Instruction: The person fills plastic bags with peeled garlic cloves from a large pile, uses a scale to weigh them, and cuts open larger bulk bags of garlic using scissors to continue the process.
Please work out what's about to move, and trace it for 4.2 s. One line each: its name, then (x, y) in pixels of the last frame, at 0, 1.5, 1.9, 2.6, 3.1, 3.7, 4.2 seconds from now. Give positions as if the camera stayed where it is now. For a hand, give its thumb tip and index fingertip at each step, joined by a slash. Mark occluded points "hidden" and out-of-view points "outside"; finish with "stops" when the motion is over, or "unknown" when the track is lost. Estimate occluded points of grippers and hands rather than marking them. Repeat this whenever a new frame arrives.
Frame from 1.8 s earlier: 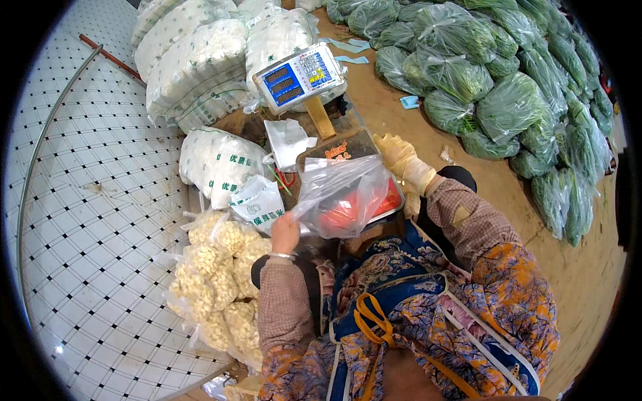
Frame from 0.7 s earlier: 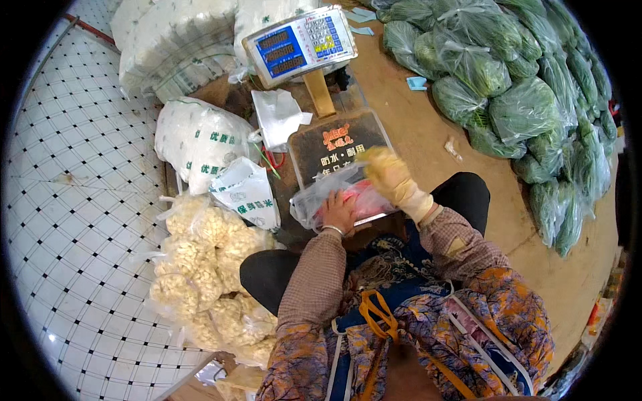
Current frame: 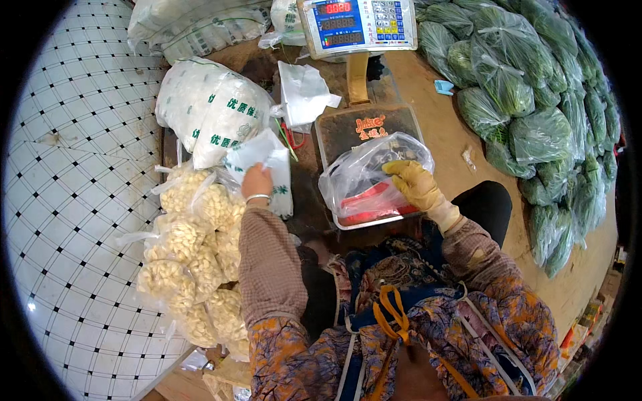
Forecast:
clear plastic bag: (371, 178) (372, 163) (357, 159) (365, 179) (381, 270) (376, 184) (376, 164)
nearly empty white garlic pouch: (261, 168) (394, 191) (394, 179) (389, 150) (270, 162) (279, 398) (257, 395)
left hand: (269, 169)/(261, 165) (370, 197)/(391, 186) (335, 157)/(319, 156) (342, 154)/(336, 154) (277, 213)/(249, 204) (272, 399)/(268, 399) (200, 334)/(196, 328)
right hand: (397, 182)/(390, 168) (413, 211)/(416, 175) (419, 163)/(417, 163) (471, 112)/(459, 102) (489, 235)/(443, 166) (429, 182)/(411, 171) (285, 163)/(279, 148)

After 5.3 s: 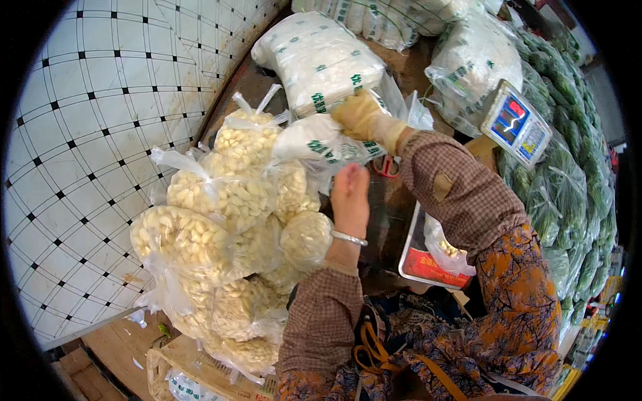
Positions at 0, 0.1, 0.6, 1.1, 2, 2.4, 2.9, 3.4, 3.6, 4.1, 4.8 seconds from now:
full white garlic pouch with green print: (323, 140) (326, 134) (414, 222) (386, 259) (392, 268) (389, 269) (398, 257) (439, 284) (439, 284) (384, 257) (384, 255)
torn white plastic strip: hidden hidden hidden hidden hidden hidden (406, 194) (368, 290) (299, 343) hidden hidden
left hand: (359, 171)/(356, 166) (341, 167)/(342, 164) (337, 227)/(366, 194) (348, 257)/(360, 250) (371, 233)/(368, 227) (373, 234)/(371, 232) (376, 234)/(374, 231) (346, 263)/(347, 242) (283, 331)/(275, 310) (183, 356)/(178, 352) (364, 216)/(342, 211)
right hand: (350, 130)/(348, 120) (350, 119)/(350, 104) (437, 158)/(426, 144) (401, 228)/(394, 212) (386, 226)/(385, 223) (378, 233)/(379, 228) (410, 181)/(402, 185) (372, 280)/(364, 269) (320, 335)/(308, 325) (376, 233)/(378, 215) (373, 247)/(367, 230)

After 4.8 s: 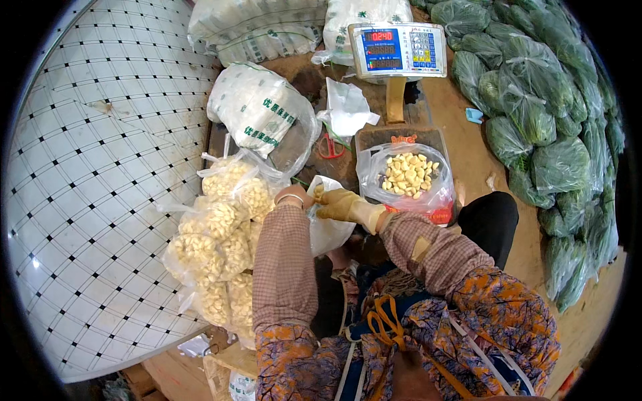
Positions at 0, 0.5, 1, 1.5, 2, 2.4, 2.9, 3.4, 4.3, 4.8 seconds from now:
full white garlic pouch with green print: (326, 218) (317, 221) (313, 220) (352, 246) (426, 227) (428, 219) (426, 219) (428, 214) (429, 226) (432, 220)
left hand: (315, 195)/(300, 200) (290, 201)/(278, 205) (272, 219)/(271, 223) (291, 195)/(306, 190) (409, 200)/(421, 201) (414, 199)/(426, 200) (415, 204)/(427, 206) (412, 211)/(424, 213) (417, 209)/(429, 210) (420, 207)/(433, 209)
right hand: (322, 216)/(318, 205) (326, 239)/(322, 228) (322, 222)/(319, 215) (376, 254)/(386, 253) (436, 159)/(427, 163) (418, 151)/(416, 151) (424, 153)/(431, 142) (460, 177)/(459, 173) (423, 163)/(434, 151) (442, 159)/(443, 155)

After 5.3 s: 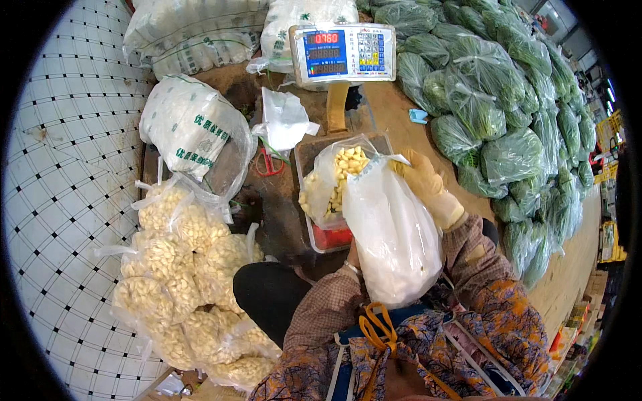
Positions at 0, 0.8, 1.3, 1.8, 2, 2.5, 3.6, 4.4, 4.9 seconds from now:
clear plastic bag: (333, 178) (333, 178) (333, 178) (333, 178) (333, 178) (333, 178) (333, 178) (361, 186) (391, 208)
full white garlic pouch with green print: (391, 233) (391, 238) (391, 240) (388, 256) (330, 258) (268, 235) (261, 234) stops
left hand: (374, 216)/(388, 215) (373, 215)/(386, 214) (372, 219)/(386, 217) (352, 209)/(369, 203) (262, 203)/(288, 179) (237, 229)/(228, 227) (285, 213)/(279, 207) (299, 186)/(301, 181) (356, 212)/(339, 172)
right hand: (391, 165)/(391, 165) (402, 177)/(402, 177) (404, 176)/(403, 176) (438, 243)/(434, 230) (383, 252)/(377, 236) (307, 225)/(298, 219) (302, 194)/(292, 184) (420, 166)/(417, 168) (424, 189)/(427, 181)

